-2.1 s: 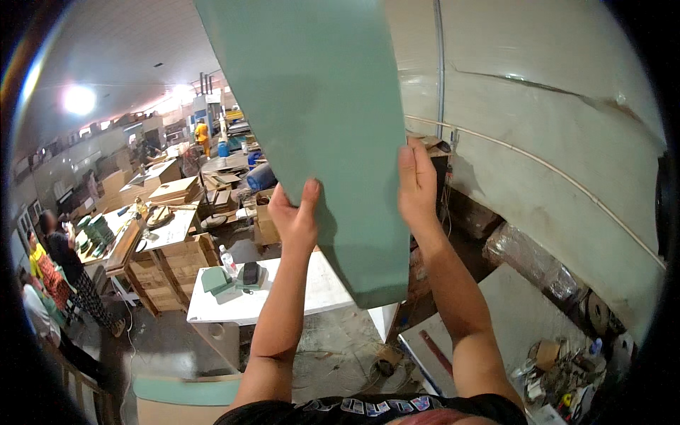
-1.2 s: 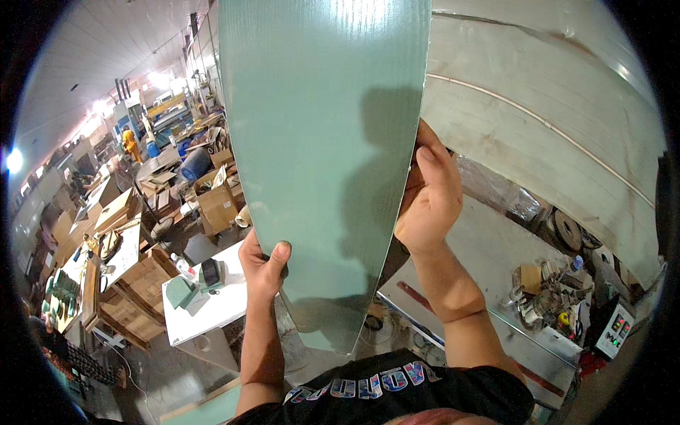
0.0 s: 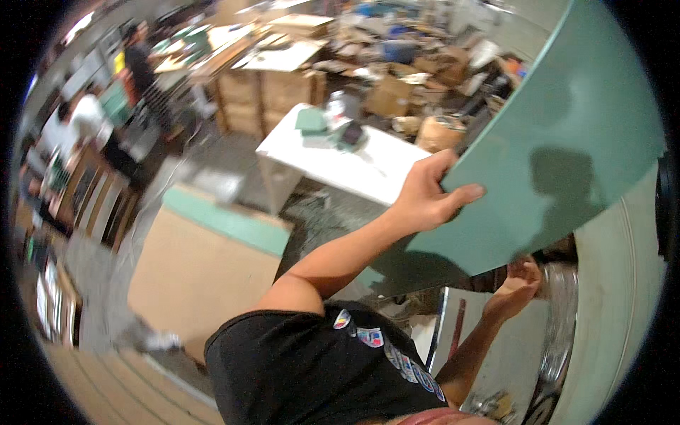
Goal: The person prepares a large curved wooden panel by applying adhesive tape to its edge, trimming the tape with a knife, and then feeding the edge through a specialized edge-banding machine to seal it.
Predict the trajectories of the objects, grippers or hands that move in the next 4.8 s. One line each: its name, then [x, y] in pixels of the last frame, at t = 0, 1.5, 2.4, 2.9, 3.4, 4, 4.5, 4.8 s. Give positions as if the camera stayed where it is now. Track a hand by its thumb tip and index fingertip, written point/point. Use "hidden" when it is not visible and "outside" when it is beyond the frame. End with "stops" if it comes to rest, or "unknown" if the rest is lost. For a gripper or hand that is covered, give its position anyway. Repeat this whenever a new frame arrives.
green laminated wooden panel: [552, 170] [313, 257] [211, 198] [214, 202] [224, 204] [238, 219] [243, 225] [209, 217]
left hand: [480, 192]/[460, 182] [276, 268]/[283, 273] [228, 225]/[233, 226] [226, 222]/[226, 226] [242, 227]/[235, 230] [293, 263]/[290, 266] [301, 277]/[301, 278] [300, 284]/[302, 285]
right hand: [529, 281]/[524, 263] [457, 248]/[456, 256] [297, 215]/[305, 221] [280, 210]/[286, 218] [288, 214]/[292, 227] [299, 238]/[303, 240] [301, 245]/[304, 247] [302, 248]/[307, 248]

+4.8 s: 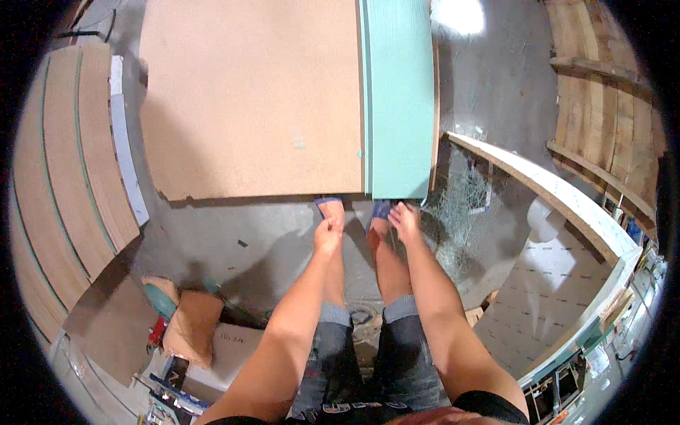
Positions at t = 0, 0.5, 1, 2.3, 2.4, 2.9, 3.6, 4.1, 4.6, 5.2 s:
left hand: [337, 220]/[336, 219] [300, 288]/[305, 289] [158, 360]/[160, 347] unknown
right hand: [399, 202]/[403, 202] [400, 237]/[411, 227] [354, 154]/[360, 145] unknown

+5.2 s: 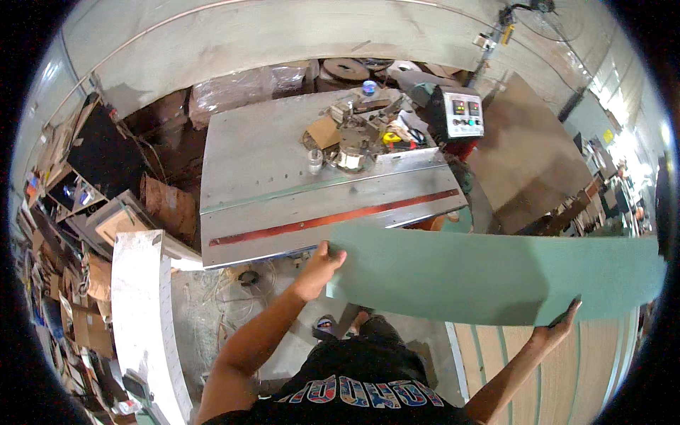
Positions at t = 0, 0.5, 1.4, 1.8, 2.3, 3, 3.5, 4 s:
green laminated wooden panel: [499, 278] [396, 229] [377, 231] [378, 236] [367, 231] [352, 219] [339, 218] [337, 222]
red and black utility knife: [398, 147] [398, 147] [398, 147] [398, 147] [398, 147] [398, 149] [359, 188] [334, 178]
left hand: [343, 256]/[343, 252] [264, 216]/[253, 220] [306, 186]/[301, 176] [309, 181]/[315, 184] [302, 181]/[308, 184] [281, 194]/[276, 180] [288, 192]/[280, 180] [306, 194]/[299, 181]
right hand: [582, 304]/[575, 292] [469, 238]/[459, 238] [444, 238]/[436, 240] [445, 241]/[437, 244] [428, 240]/[424, 242] [404, 159]/[399, 146] [369, 203]/[366, 191] [338, 191]/[340, 183]

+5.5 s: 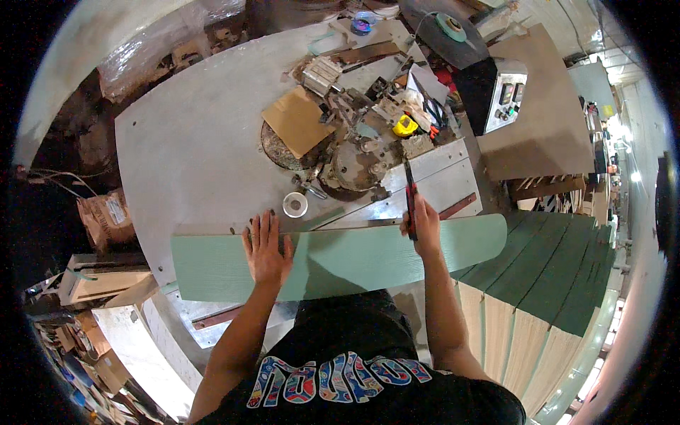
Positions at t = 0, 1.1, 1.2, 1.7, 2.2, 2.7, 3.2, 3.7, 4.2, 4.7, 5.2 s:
red and black utility knife: [411, 202] [423, 183] [423, 177] [411, 181] [408, 186] [406, 225] [396, 215] [415, 220] [428, 145] stops
right hand: [420, 197]/[408, 207] [420, 189]/[421, 167] [422, 183]/[423, 163] [408, 182]/[407, 167] [405, 190]/[404, 172] [405, 188]/[396, 188] [394, 177]/[386, 185] [416, 182]/[411, 189] [423, 156]/[422, 139] [432, 209]/[450, 192] [435, 257]/[427, 255]

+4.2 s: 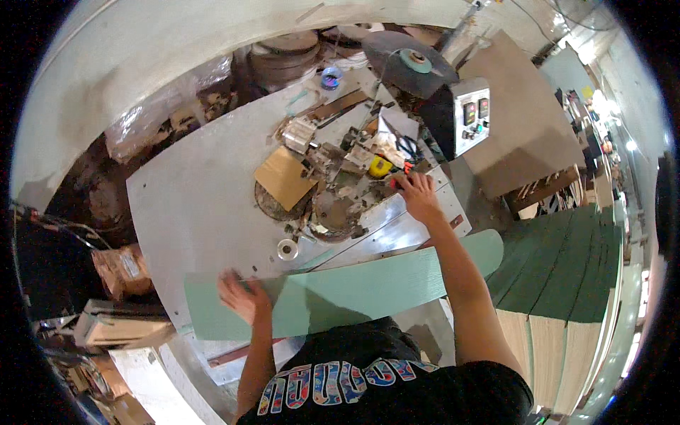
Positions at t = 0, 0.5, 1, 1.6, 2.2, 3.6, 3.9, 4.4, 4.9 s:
green laminated wooden panel: [345, 294] [348, 293] [348, 289] [396, 267] [410, 252] [379, 264] [365, 269] [336, 277] [325, 278]
left hand: [250, 280]/[228, 272] [203, 301]/[183, 303] [203, 299]/[183, 304] [311, 300]/[283, 291] [347, 277]/[317, 272] [300, 281]/[275, 282] [285, 284]/[256, 283] [244, 281]/[231, 266] [317, 319]/[311, 292]
right hand: [402, 191]/[398, 175] [420, 238]/[434, 219] [434, 283]/[425, 282] [470, 259]/[461, 256] [467, 247]/[469, 242] [390, 302]/[389, 278] [373, 303]/[366, 283] [353, 311]/[343, 290] [327, 317]/[318, 294]

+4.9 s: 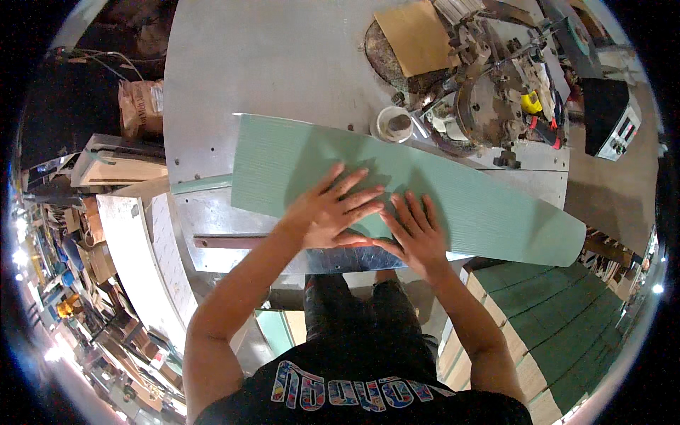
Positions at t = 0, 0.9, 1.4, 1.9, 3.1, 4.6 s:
green laminated wooden panel: [398, 191] [365, 185] [359, 180] [330, 177] [329, 173] [269, 178]
left hand: [366, 243]/[380, 204] [303, 228]/[319, 180] [331, 225]/[350, 177] [285, 218]/[312, 164] [311, 170]/[263, 166] [216, 163]/[177, 169]
right hand: [378, 243]/[385, 210] [390, 252]/[399, 220] [413, 255]/[427, 221] [407, 261]/[419, 232] [423, 260]/[433, 231] [419, 241]/[437, 202]

